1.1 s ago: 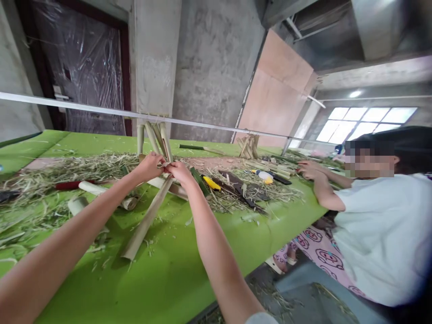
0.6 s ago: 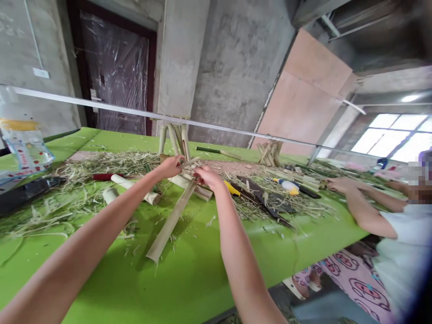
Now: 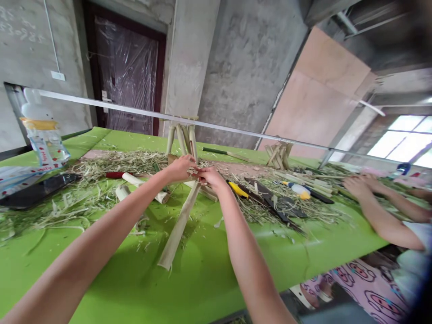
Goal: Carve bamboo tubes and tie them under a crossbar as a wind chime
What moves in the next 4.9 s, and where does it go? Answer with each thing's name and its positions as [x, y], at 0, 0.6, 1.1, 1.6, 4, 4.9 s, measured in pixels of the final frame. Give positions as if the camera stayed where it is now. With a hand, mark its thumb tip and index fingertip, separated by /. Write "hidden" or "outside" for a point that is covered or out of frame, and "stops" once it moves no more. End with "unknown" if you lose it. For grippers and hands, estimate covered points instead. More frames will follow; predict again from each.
flat split bamboo crossbar: hidden [172, 182] [172, 184] [174, 182] [145, 176] [138, 182]
left hand: [189, 174]/[196, 170] [194, 171]/[194, 172] [190, 178]/[193, 173] [190, 172]/[195, 173] [155, 170]/[160, 170] [154, 165]/[157, 167]
right hand: [194, 174]/[194, 176] [196, 172]/[197, 174] [197, 173]/[201, 175] [197, 174]/[197, 175] [172, 155]/[175, 165] [179, 154]/[178, 161]

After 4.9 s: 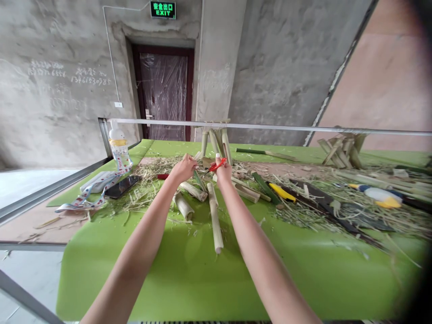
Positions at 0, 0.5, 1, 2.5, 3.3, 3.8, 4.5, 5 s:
flat split bamboo crossbar: [182, 180] [182, 182] [186, 183] [208, 175] [190, 146] [182, 147] [186, 156] [190, 154]
red-handled scissors: [215, 167] [222, 172] [214, 175] [222, 172] [221, 189] [223, 195] stops
left hand: [194, 166]/[196, 168] [194, 164]/[198, 165] [193, 165]/[197, 158] [188, 165]/[190, 163] [183, 157]/[187, 152] [177, 156]/[181, 152] [180, 166]/[185, 163] [181, 163]/[187, 161]
right hand: [215, 155]/[214, 162] [214, 170]/[219, 172] [207, 170]/[209, 174] [222, 165]/[224, 167] [219, 183]/[219, 182] [210, 179]/[212, 183] [236, 150]/[230, 152] [232, 179]/[235, 173]

